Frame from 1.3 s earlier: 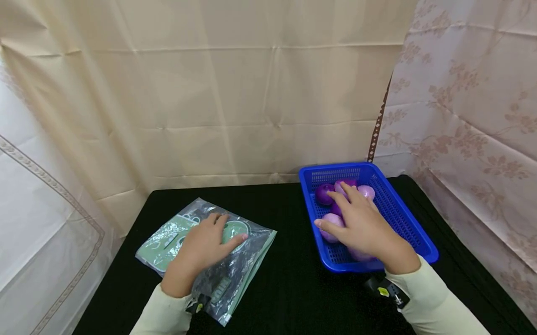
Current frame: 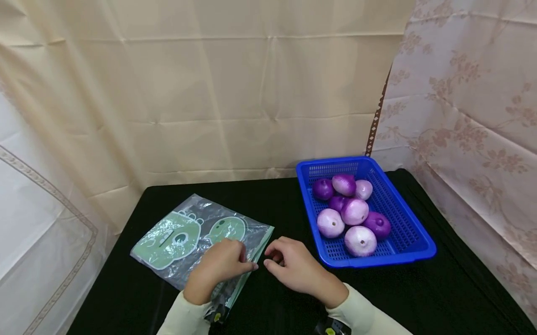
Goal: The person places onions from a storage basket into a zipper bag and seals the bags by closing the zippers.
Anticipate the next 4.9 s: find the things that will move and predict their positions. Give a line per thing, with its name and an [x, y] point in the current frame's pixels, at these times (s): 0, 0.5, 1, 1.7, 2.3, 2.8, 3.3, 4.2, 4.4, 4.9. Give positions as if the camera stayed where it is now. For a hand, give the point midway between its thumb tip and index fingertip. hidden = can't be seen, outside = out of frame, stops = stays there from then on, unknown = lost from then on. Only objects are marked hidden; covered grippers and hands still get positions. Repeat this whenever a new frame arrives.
clear zipper bag with green print: [203, 247] [204, 246] [214, 245] [224, 251] [230, 242] [226, 245] [223, 240] [228, 236] stops
left hand: [252, 267] [247, 266] [253, 264] [232, 247] [207, 225] [208, 219] [202, 206] [217, 214] [213, 213] [216, 209]
right hand: [266, 259] [264, 268] [261, 270] [266, 271] [272, 276] [277, 271] [278, 264] [276, 243] [276, 240] [276, 236]

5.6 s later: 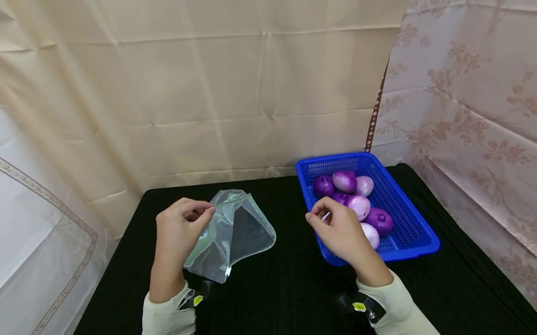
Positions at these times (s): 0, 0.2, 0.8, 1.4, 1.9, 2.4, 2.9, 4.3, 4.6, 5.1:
purple and white onion: [358, 207] [358, 207] [358, 207] [358, 207] [356, 208] [357, 209] [359, 206] [322, 189] [316, 191] [296, 197]
right hand: [310, 215] [324, 208] [363, 191] [362, 198] [360, 202] [359, 204] [361, 200] [324, 184] [320, 186] [304, 192]

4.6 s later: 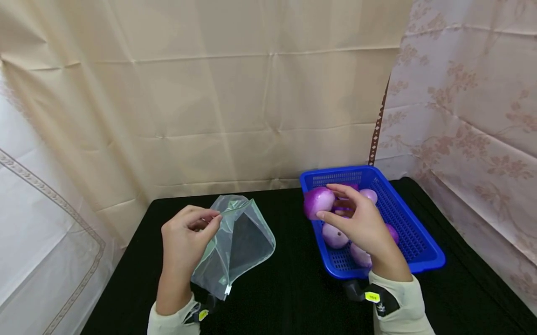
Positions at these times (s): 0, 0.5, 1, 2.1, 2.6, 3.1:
purple and white onion: [319, 203] [299, 208] [272, 233] [235, 248] stops
left hand: [220, 216] [222, 215] [223, 214] [218, 198] [226, 210] [221, 207]
right hand: [323, 199] [307, 204] [286, 220] [288, 220] [298, 216] [329, 202]

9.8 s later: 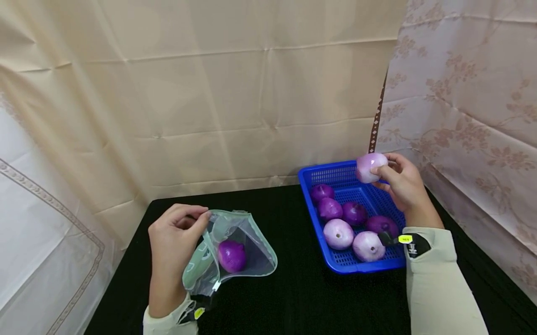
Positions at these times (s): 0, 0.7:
pale lilac onion: [371, 167] [364, 184]
right hand: [376, 163] [371, 182]

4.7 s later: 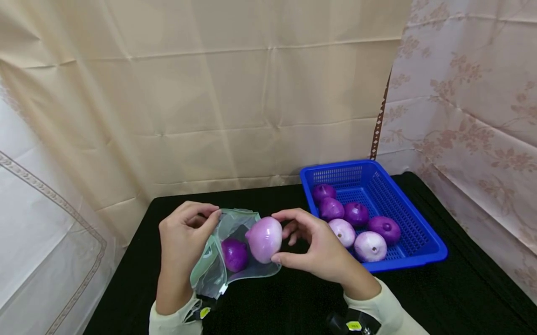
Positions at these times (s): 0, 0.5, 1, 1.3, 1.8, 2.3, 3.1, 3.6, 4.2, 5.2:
pale lilac onion: [264, 239] [227, 262] stops
right hand: [274, 237] [275, 235] [277, 234] [277, 234] [278, 233] [284, 227] [319, 212] [350, 203] [379, 199] [385, 207]

